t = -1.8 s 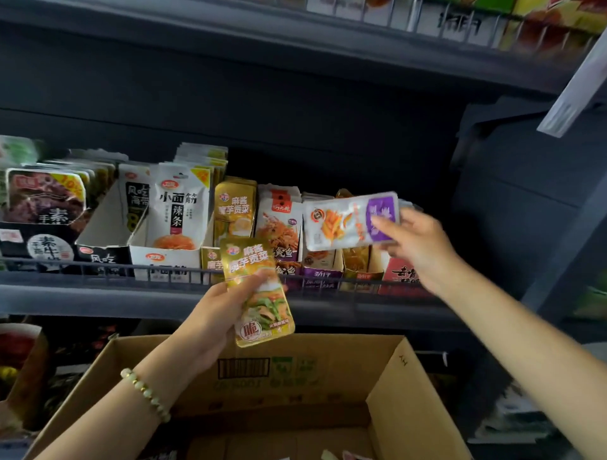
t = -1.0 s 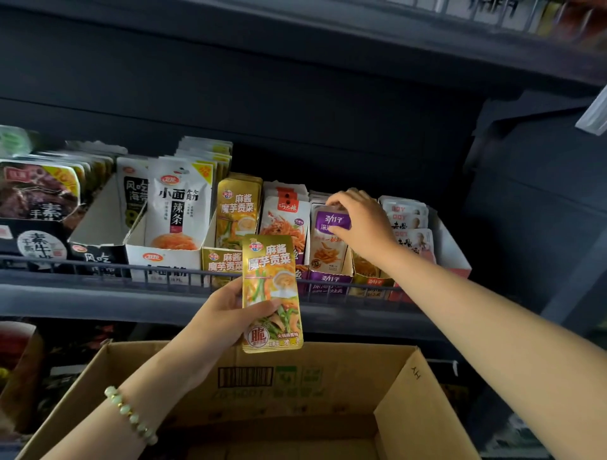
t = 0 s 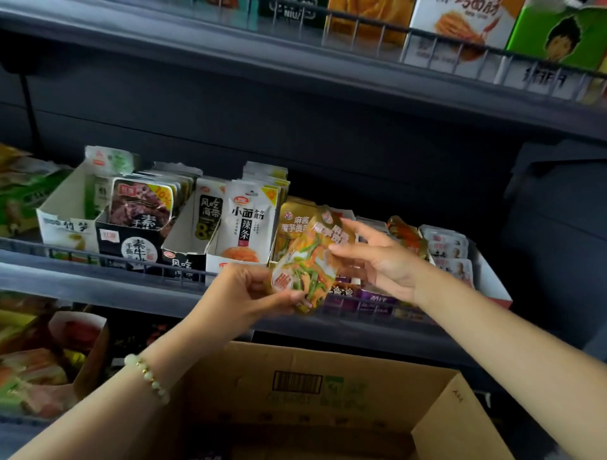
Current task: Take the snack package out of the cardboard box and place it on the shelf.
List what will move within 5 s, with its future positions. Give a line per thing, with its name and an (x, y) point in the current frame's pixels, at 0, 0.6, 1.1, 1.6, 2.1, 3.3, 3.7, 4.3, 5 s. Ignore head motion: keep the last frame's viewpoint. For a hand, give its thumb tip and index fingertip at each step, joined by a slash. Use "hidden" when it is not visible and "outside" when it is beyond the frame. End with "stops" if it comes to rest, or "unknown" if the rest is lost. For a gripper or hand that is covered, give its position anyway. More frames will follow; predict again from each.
yellow konjac snack packet: (311, 259) (298, 231) stops
purple and white squid snack packets: hidden hidden hidden outside outside (385, 345) (325, 393) (367, 388) (345, 399)
white and purple fish snack packet: hidden hidden hidden hidden hidden (300, 378) (268, 359) (257, 365) (271, 359)
left hand: (299, 298)/(301, 297) (279, 263)/(277, 257) (272, 269)/(269, 248) (162, 439)/(164, 375) (168, 444)/(160, 380) (316, 398)/(314, 389) (302, 398)/(304, 386) (268, 375)/(277, 369) (302, 407)/(299, 386)
right hand: (331, 251)/(328, 222) (301, 220)/(303, 202) (299, 228)/(304, 196) (240, 456)/(247, 422) outside (387, 363)/(372, 346) (337, 413)/(325, 401) (390, 374)/(380, 355) (360, 405)/(347, 385)

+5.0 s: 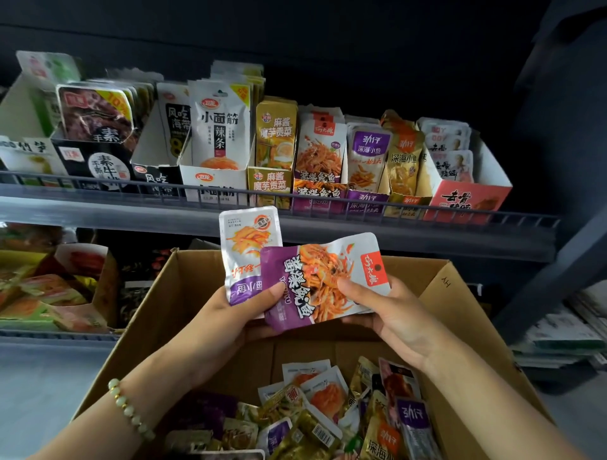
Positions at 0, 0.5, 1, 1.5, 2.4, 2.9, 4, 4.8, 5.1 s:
purple and white squid snack packets: (324, 281) (331, 280) (355, 223) (342, 121) (319, 149) stops
white and purple fish snack packet: (250, 254) (245, 259) (259, 212) (235, 156) (256, 189) (306, 191) (397, 133) (367, 161) (368, 160)
left hand: (283, 292)/(284, 278) (288, 299)/(282, 278) (284, 231)/(284, 227) (251, 173)/(242, 171) (254, 207)/(248, 199) (305, 179)/(300, 174) (363, 185)/(363, 159) (361, 187)/(358, 174) (314, 279)/(313, 248)
right hand: (341, 286)/(331, 274) (344, 286)/(335, 278) (370, 228)/(368, 210) (342, 125)/(351, 105) (309, 115)/(309, 82) (324, 188)/(317, 183) (408, 116)/(412, 101) (375, 146)/(375, 112) (363, 247)/(350, 219)

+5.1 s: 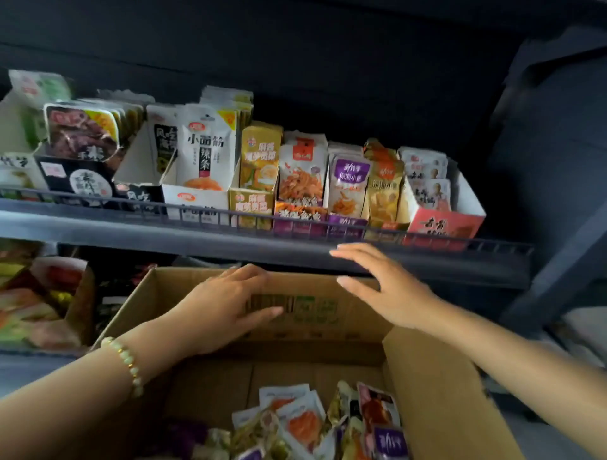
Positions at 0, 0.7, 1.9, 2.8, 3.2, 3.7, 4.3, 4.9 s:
bunch of yellow konjac snack packets: hidden outside (231, 405) (204, 369) (215, 363) (308, 344) (274, 371) (266, 383)
left hand: (286, 308)/(289, 275) outside/(251, 445) (230, 413)/(232, 389) (217, 360)/(213, 350) (230, 353)/(228, 353) (234, 318)/(259, 341) (259, 322)/(287, 345) (273, 356)/(289, 361)
right hand: (337, 275)/(326, 246) outside/(287, 439) (266, 406)/(267, 399) (292, 400)/(290, 407) (305, 330)/(293, 339) (309, 322)/(307, 322) (285, 348)/(268, 357) (283, 347)/(267, 347)

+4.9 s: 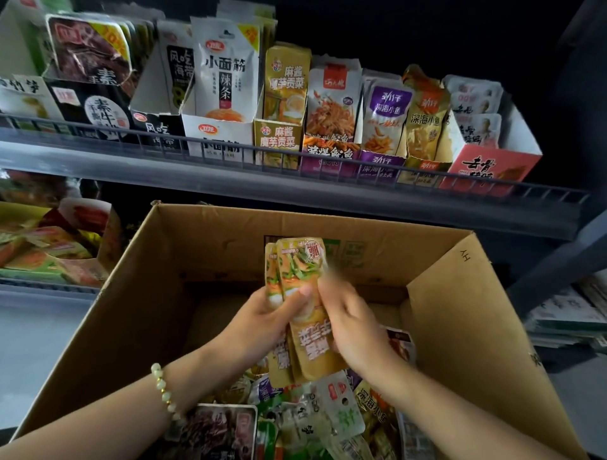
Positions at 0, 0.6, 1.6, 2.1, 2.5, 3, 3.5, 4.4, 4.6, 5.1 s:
bunch of yellow konjac snack packets: (302, 310) (317, 237) (341, 137) (304, 49) (284, 92) stops
left hand: (307, 287)/(322, 292) (275, 224)/(292, 225) (277, 158)/(286, 163) (276, 125)/(282, 104) (275, 130)/(280, 114) (276, 132)/(279, 115) (243, 183)/(251, 146) (199, 354)/(212, 306) (193, 355)/(210, 308) (190, 344)/(208, 308)
right hand: (319, 278)/(300, 279) (344, 235)/(349, 214) (338, 135)/(347, 117) (295, 48)/(320, 7) (271, 99)/(266, 43) (279, 102)/(272, 39) (287, 115)/(284, 76) (290, 341)/(299, 321) (288, 346)/(294, 332) (294, 349)/(294, 345)

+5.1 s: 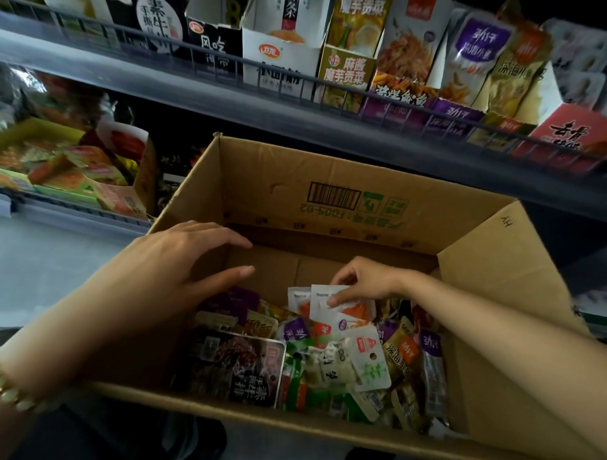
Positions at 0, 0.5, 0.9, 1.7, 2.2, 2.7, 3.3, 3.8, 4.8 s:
bunch of white spicy strip packets: (340, 309) (353, 254) (354, 208) (354, 298) (348, 181) (362, 198) outside outside outside
left hand: (252, 273)/(260, 243) (364, 255)/(323, 151) (358, 196)/(344, 167) (341, 293)/(348, 241) (346, 213)/(339, 200) (372, 242)/(364, 171) outside (273, 1)/outside (267, 110)/(269, 60)
right hand: (326, 299)/(325, 296) (406, 179)/(395, 175) (476, 144)/(423, 152) (356, 298)/(359, 275) (435, 179)/(406, 175) (374, 182)/(375, 167) outside outside outside

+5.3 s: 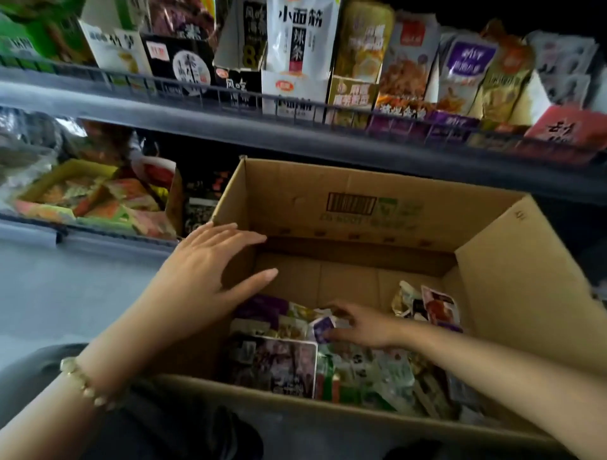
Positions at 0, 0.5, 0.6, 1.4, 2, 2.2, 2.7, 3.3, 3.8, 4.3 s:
dark vegetarian steak packet bunched with green packets: (272, 365) (270, 365) (271, 367) (306, 275) (380, 277) (385, 247) (397, 239) (399, 210) (407, 205) (375, 214)
left hand: (277, 274)/(272, 237) (280, 276)/(270, 234) (279, 279)/(269, 238) (295, 265)/(282, 218) (373, 272)/(371, 264) (375, 239)/(370, 232) (384, 231)/(371, 225) (387, 222)/(379, 212) (360, 203)/(367, 210) (385, 201)/(383, 194)
right hand: (320, 331)/(318, 303) (303, 354)/(308, 334) (305, 361)/(312, 347) (341, 286)/(341, 286) (399, 206)/(391, 202) (418, 194)/(404, 200) (392, 223)/(398, 207) (405, 204)/(386, 211) (425, 183)/(417, 184) (403, 185)/(369, 182)

